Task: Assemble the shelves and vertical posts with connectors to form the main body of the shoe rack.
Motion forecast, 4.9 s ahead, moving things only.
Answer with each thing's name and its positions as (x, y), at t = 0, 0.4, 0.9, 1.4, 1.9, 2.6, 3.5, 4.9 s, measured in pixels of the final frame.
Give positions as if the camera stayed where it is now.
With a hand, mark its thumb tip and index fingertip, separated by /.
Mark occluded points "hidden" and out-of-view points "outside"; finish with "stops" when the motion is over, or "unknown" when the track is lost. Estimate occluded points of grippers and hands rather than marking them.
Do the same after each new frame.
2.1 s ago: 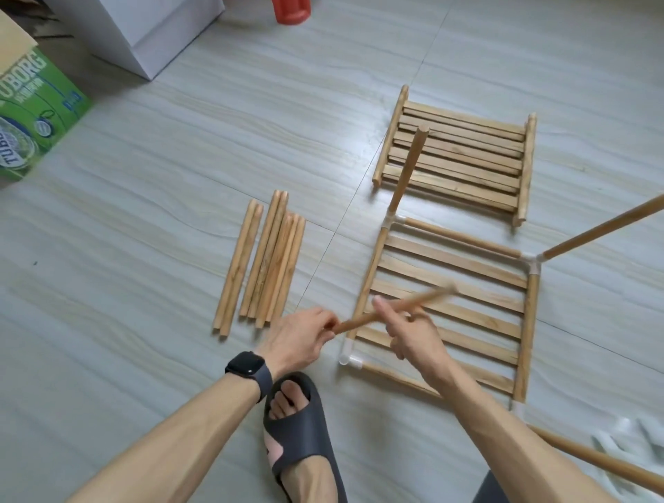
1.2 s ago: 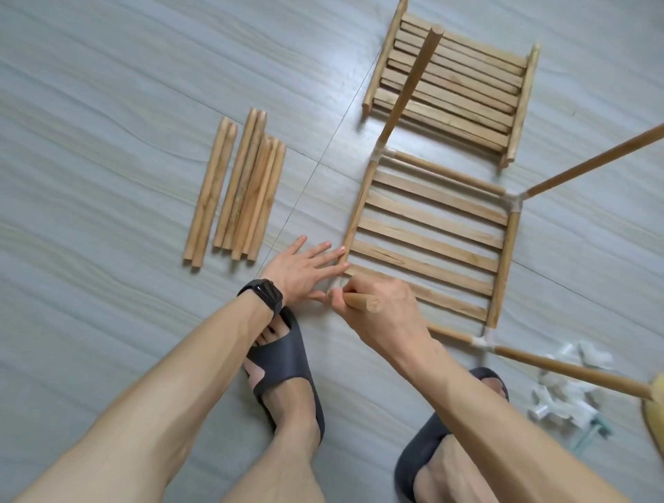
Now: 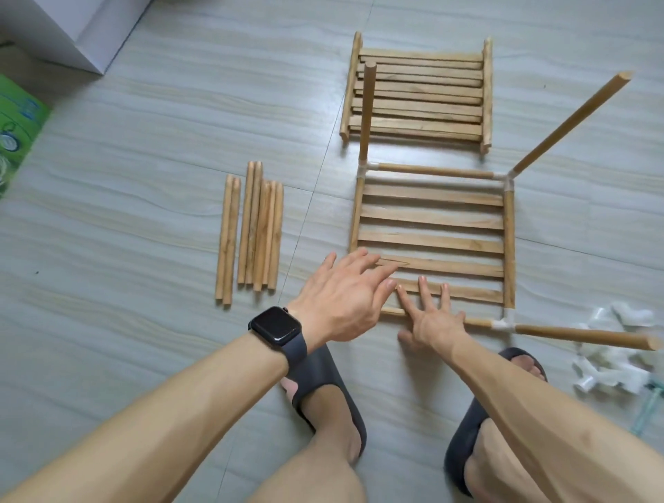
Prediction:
white plastic connector: hidden hidden hidden hidden (643, 300) outside (314, 346) (320, 327)
left hand: (392, 281)/(396, 261) (393, 305)/(388, 274) (511, 265)/(495, 232) (454, 325)/(459, 287) (424, 317)/(449, 290) (646, 158)/(625, 76) (312, 296)/(318, 263) (323, 309)/(333, 297)
right hand: (399, 333)/(401, 286) (424, 300)/(439, 291) outside (613, 350)/(634, 340) (639, 306)/(636, 303) outside/(617, 149) (340, 298)/(339, 286) (339, 320)/(340, 319)

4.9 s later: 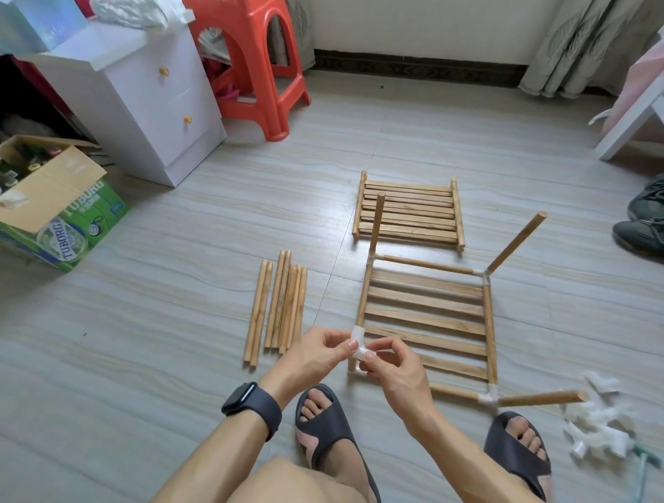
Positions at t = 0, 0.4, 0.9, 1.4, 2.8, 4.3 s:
white plastic connector: hidden hidden hidden hidden (510, 251) (379, 194)
left hand: (356, 340)/(361, 336) (358, 340)/(361, 339) (360, 332)/(351, 328) (485, 306)/(481, 281) (494, 248)/(494, 242) (381, 179)/(380, 191)
right hand: (366, 351)/(367, 351) (367, 353)/(362, 340) (396, 327)/(397, 316) (617, 323)/(610, 317) (506, 231)/(483, 267) (384, 188)/(381, 199)

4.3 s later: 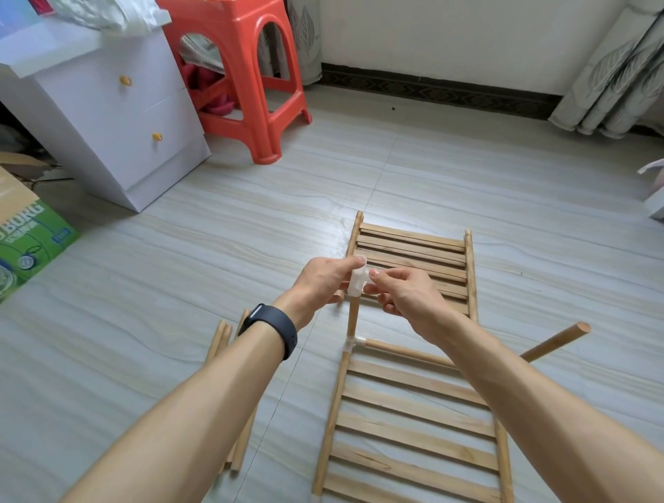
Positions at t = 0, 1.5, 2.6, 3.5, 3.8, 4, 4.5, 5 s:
white plastic connector: (360, 280) (365, 285) (385, 292) (377, 292) stops
left hand: (365, 257)/(365, 271) (354, 251)/(363, 273) (387, 301)/(360, 280) outside/(443, 501) outside/(432, 489) outside outside outside
right hand: (370, 268)/(366, 280) (389, 283)/(388, 282) outside outside outside outside outside outside

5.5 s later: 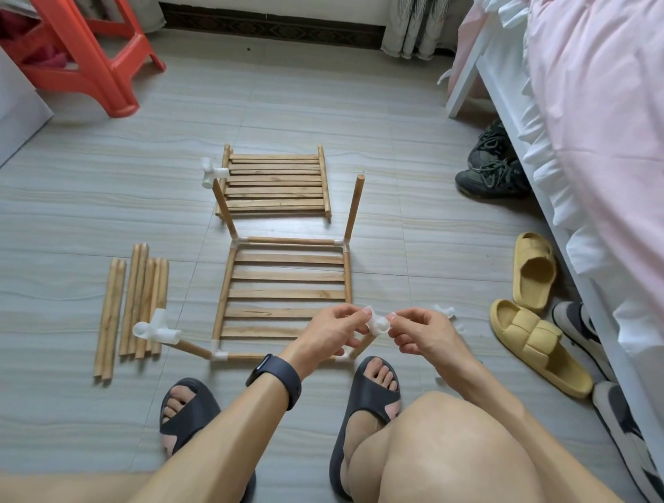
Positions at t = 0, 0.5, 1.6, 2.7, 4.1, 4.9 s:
white plastic connector: (378, 324) (372, 326) (366, 331) (374, 364) stops
white plastic connector: (445, 311) (445, 311) (445, 311) (382, 258) (359, 184) (357, 181)
left hand: (370, 306)/(371, 317) (362, 329)/(362, 336) (347, 291)/(337, 275) (312, 312)/(302, 303) (349, 178)/(352, 182) (355, 201)/(356, 197)
right hand: (385, 315)/(387, 320) (382, 328)/(378, 319) (378, 322)/(375, 315) (378, 262)/(385, 258) (359, 185)/(357, 179) (357, 180)/(361, 178)

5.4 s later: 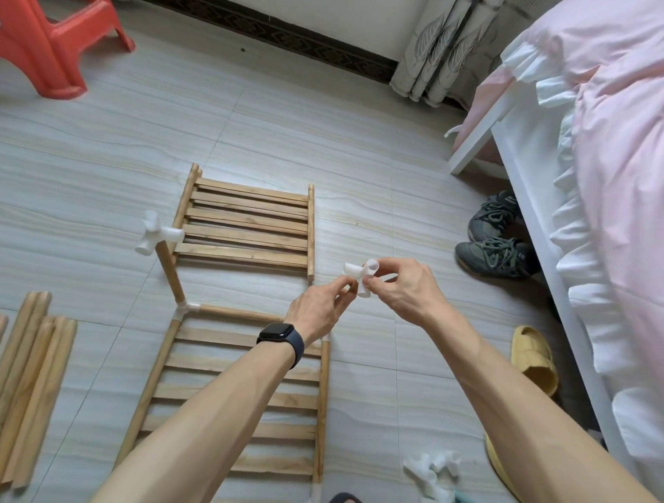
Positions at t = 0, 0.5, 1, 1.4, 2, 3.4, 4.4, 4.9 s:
white plastic connector: (157, 233) (157, 233) (157, 233) (157, 233) (157, 233) (157, 233) (155, 245) (148, 245)
white plastic connector: (362, 274) (366, 284) (367, 284) (366, 285) (366, 284) (366, 284) (346, 260) (344, 259)
left hand: (355, 289)/(354, 286) (388, 253)/(377, 263) (382, 265)/(374, 270) (380, 266)/(375, 270) (374, 270)/(357, 252) (4, 486)/outside (138, 214)/(147, 236) (129, 206)/(140, 231)
right hand: (367, 275)/(361, 274) (356, 307)/(356, 291) (323, 388)/(321, 352) (323, 389)/(321, 350) (336, 376)/(333, 374) outside (357, 247)/(360, 258) (355, 245)/(358, 255)

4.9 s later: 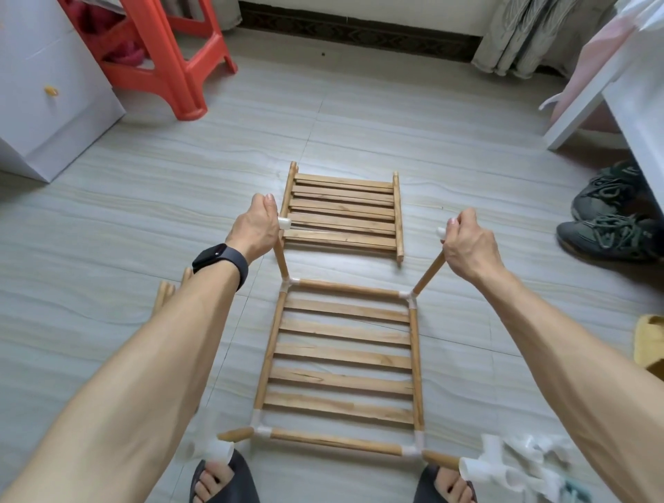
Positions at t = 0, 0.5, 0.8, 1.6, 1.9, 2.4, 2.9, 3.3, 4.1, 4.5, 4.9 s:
white plastic connector: (209, 443) (209, 443) (209, 443) (209, 443) (209, 443) (209, 443) (209, 443) (218, 464) (237, 468) (241, 448) (245, 441)
white plastic connector: (281, 223) (286, 224) (278, 227) (286, 231) (280, 226) (276, 226) (271, 239) stops
white plastic connector: (490, 465) (490, 465) (490, 465) (490, 465) (490, 465) (490, 465) (490, 465) (505, 499) (486, 500) (483, 471) (481, 460)
white plastic connector: (443, 232) (453, 238) (456, 245) (446, 240) (445, 239) (451, 238) (461, 248) stops
left hand: (269, 192)/(272, 214) (276, 189)/(286, 213) (267, 190)/(283, 218) (288, 204)/(294, 235) (298, 208)/(297, 231) (283, 213)/(289, 233) (253, 254)/(239, 250) (222, 448)/(240, 464) (245, 462)/(239, 472) (241, 444)/(243, 453) (247, 437)/(248, 441)
right hand: (456, 218)/(456, 229) (467, 202)/(443, 221) (472, 215)/(435, 239) (453, 219)/(438, 234) (444, 212)/(430, 239) (434, 222)/(432, 248) (501, 276)/(488, 282) (520, 496)/(484, 448) (477, 487)/outside (479, 462)/(472, 474) (472, 446)/(470, 461)

